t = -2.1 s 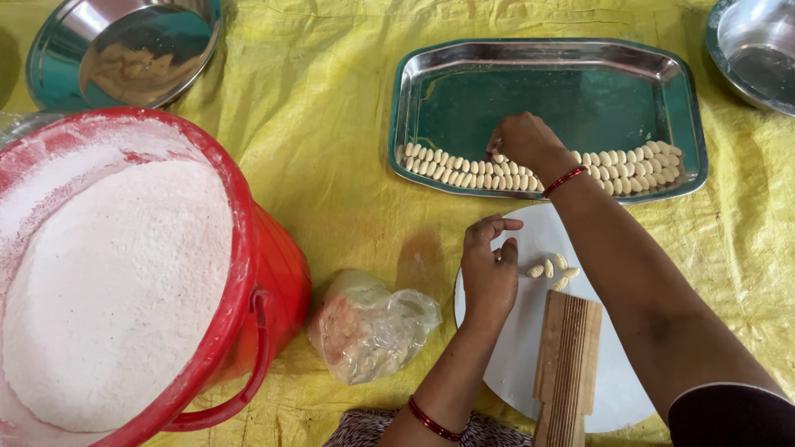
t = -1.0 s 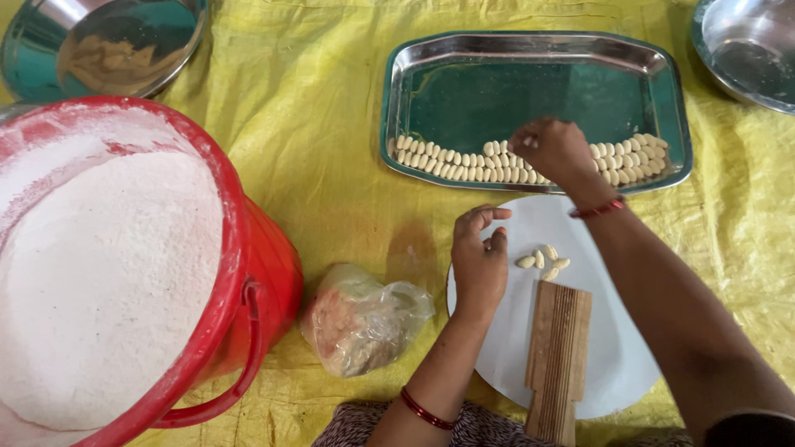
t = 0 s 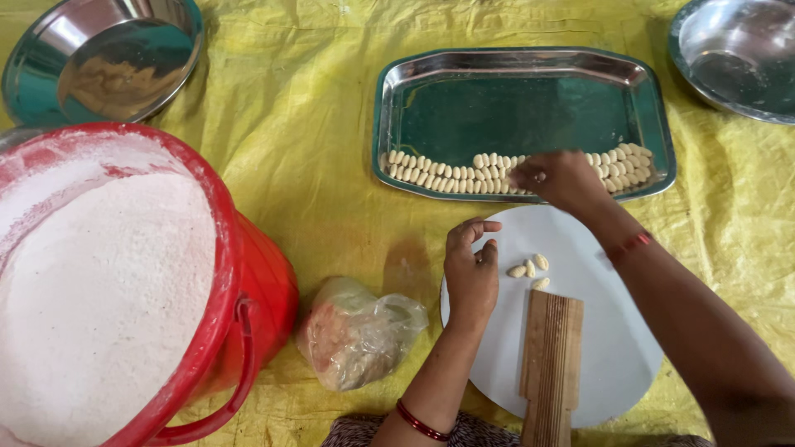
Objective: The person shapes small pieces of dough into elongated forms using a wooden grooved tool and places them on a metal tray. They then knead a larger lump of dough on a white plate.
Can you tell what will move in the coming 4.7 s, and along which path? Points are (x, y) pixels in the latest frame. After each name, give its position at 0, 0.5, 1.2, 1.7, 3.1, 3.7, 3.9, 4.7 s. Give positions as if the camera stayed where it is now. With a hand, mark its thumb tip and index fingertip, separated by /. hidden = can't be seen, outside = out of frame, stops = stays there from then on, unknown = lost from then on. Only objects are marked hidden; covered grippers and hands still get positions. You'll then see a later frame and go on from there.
small oblong dough piece: (512, 181) (468, 158) stops
small oblong dough piece: (542, 262) (542, 262) (542, 262) (542, 262) (542, 262) (554, 258) (519, 198) (453, 161)
right hand: (515, 183)/(518, 171) (478, 146)/(465, 153) (467, 158)/(463, 157) (478, 156)/(472, 150) (542, 248)/(530, 238) (554, 265)/(550, 248) (522, 199)/(524, 188) (459, 160)/(452, 162)

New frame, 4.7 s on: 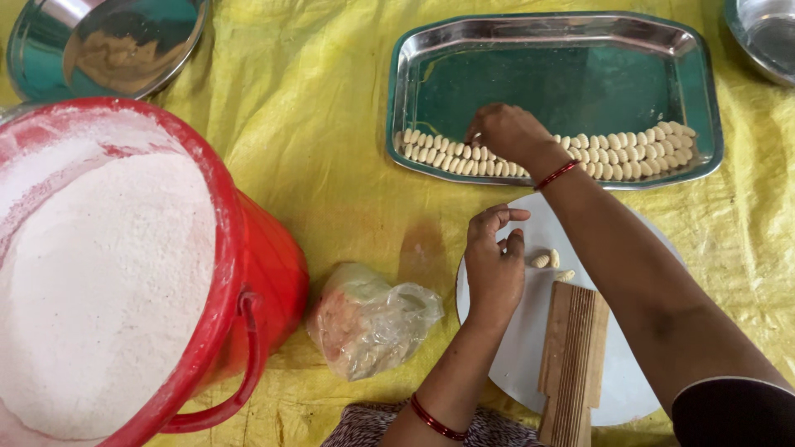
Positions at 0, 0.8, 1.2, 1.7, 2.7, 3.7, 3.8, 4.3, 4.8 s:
small oblong dough piece: (554, 258) (554, 258) (552, 263) (565, 211) (476, 141) stops
small oblong dough piece: (565, 276) (565, 276) (565, 276) (565, 276) (565, 276) (569, 280) (566, 273) (478, 135) (467, 132)
left hand: (518, 232)/(524, 217) (510, 228)/(516, 210) (532, 250)/(536, 231) (520, 235)/(529, 216) (510, 232)/(520, 212) (537, 266)/(541, 256) (535, 264)/(540, 256) (532, 262)/(540, 250) (532, 260)/(539, 247)
right hand: (480, 142)/(472, 144) (541, 211)/(531, 206) (558, 268)/(557, 259) (568, 213)/(579, 205) (479, 139)/(473, 138) (574, 289)/(564, 277) (572, 282)/(567, 270) (481, 129)/(482, 124) (469, 132)/(468, 129)

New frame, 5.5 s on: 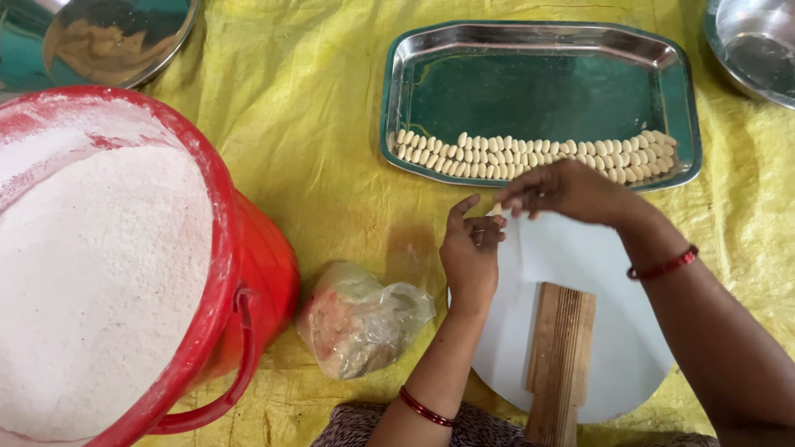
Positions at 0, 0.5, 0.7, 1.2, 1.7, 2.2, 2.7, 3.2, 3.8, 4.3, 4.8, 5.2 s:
grooved wooden paddle: (560, 355) (560, 355) (560, 355) (560, 355) (560, 355) (560, 355) (560, 355) (560, 355) (580, 400) (623, 372) (641, 326) (684, 319)
clear plastic bag of dough: (361, 320) (361, 320) (361, 320) (361, 320) (361, 320) (361, 320) (361, 320) (361, 320) (383, 330) (400, 320) (377, 334) (373, 325)
small oblong dough piece: (497, 209) (473, 139) (466, 139) (451, 140) (450, 139) (449, 139) (450, 136) hidden hidden hidden hidden hidden
left hand: (495, 221)/(478, 200) (489, 227)/(464, 196) (486, 228)/(468, 196) (486, 227)/(469, 194) (486, 229)/(469, 194) (486, 230)/(471, 196) (487, 227)/(471, 192) (455, 253)/(465, 236) (402, 349)/(385, 313) (396, 347)/(388, 314) (396, 367)/(374, 328) (397, 341)/(364, 303)
right hand: (517, 207)/(503, 197) (481, 141)/(481, 131) (455, 120)/(452, 120) (454, 131)/(450, 133) (457, 137)/(448, 132) (456, 135)/(451, 124) (468, 134)/(465, 119) (565, 408)/(562, 344) (549, 438)/(538, 388) (581, 381)/(607, 332) (616, 343)/(658, 306) (646, 327)/(693, 283)

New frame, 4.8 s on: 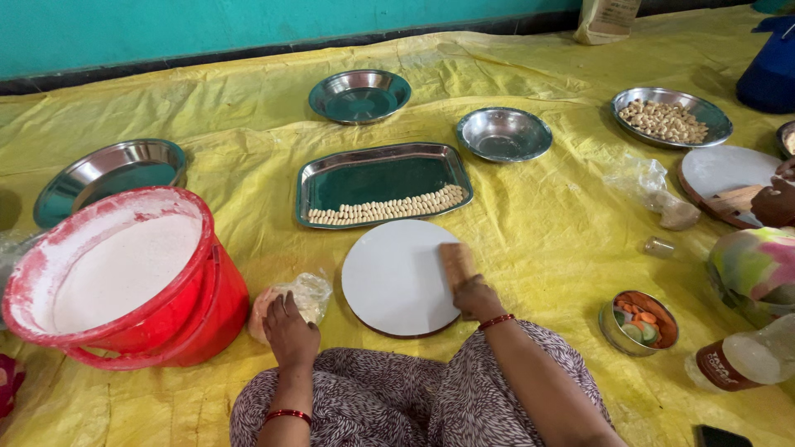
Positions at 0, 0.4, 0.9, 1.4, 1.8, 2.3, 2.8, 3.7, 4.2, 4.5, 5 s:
grooved wooden paddle: (460, 276) (486, 269) (496, 276) (489, 280) stops
clear plastic bag of dough: (293, 304) (292, 305) (297, 303) (340, 317) (348, 328) (337, 320) (339, 324) (336, 314) (334, 312) (337, 305) (330, 306)
left hand: (307, 322)/(288, 293) (308, 310)/(282, 283) (289, 275)/(289, 276) (324, 278)/(323, 280) (327, 312)/(324, 290) (337, 358)/(310, 291) (328, 328)/(324, 283) (326, 314)/(316, 289) (313, 304)/(312, 286) (321, 305)/(312, 285) (317, 303)/(306, 282)
right hand: (458, 297)/(477, 270) (479, 287)/(493, 253) (469, 284)/(483, 265) (364, 306)/(342, 301) (367, 322)/(366, 319) (340, 337)/(332, 312) (342, 327)/(342, 319) (349, 324)/(345, 319) (341, 322)/(345, 309) (341, 326)/(326, 294) (345, 330)/(326, 306)

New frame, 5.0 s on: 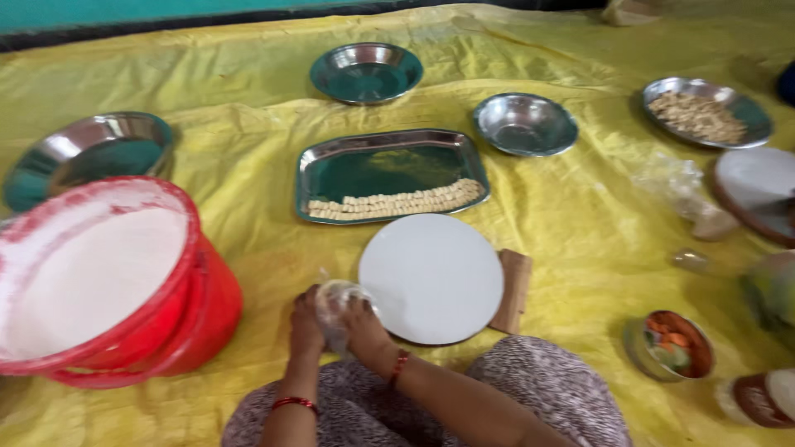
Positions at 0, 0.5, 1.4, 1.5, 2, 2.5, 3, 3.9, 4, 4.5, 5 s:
clear plastic bag of dough: (340, 310) (365, 306) (357, 300) stops
left hand: (327, 307)/(316, 284) (353, 329)/(343, 281) (351, 305)/(336, 283) (352, 305)/(335, 283) (360, 321)/(336, 283) (352, 325)/(336, 282) (347, 315)/(338, 279) (349, 325)/(334, 281) (345, 322)/(335, 279) (346, 307)/(337, 281) (343, 302)/(337, 283)
right hand: (357, 338)/(337, 311) (352, 316)/(350, 298) (364, 336)/(361, 308) (363, 330)/(361, 308) (371, 312)/(367, 303) (365, 327)/(359, 313) (366, 321)/(369, 305) (391, 332)/(399, 319) (387, 317)/(386, 303) (366, 333)/(359, 310) (354, 313)/(348, 293)

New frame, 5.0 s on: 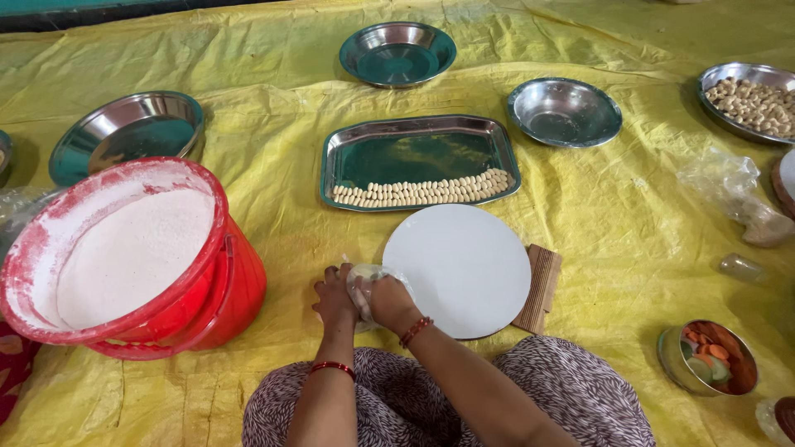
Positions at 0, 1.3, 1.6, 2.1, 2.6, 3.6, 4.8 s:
clear plastic bag of dough: (369, 292) (375, 294) (375, 292) (372, 294) (369, 286) (374, 290) (319, 287)
left hand: (357, 288)/(351, 268) (356, 285)/(346, 269) (356, 296)/(346, 268) (352, 295)/(346, 268) (346, 294)/(346, 263) (366, 310)/(356, 267) (339, 290)/(316, 252)
right hand: (367, 299)/(361, 279) (461, 267)/(466, 256) (399, 312)/(398, 300) (384, 312)/(390, 293) (383, 289)/(376, 277) (375, 299)/(376, 282) (487, 255)/(508, 219)

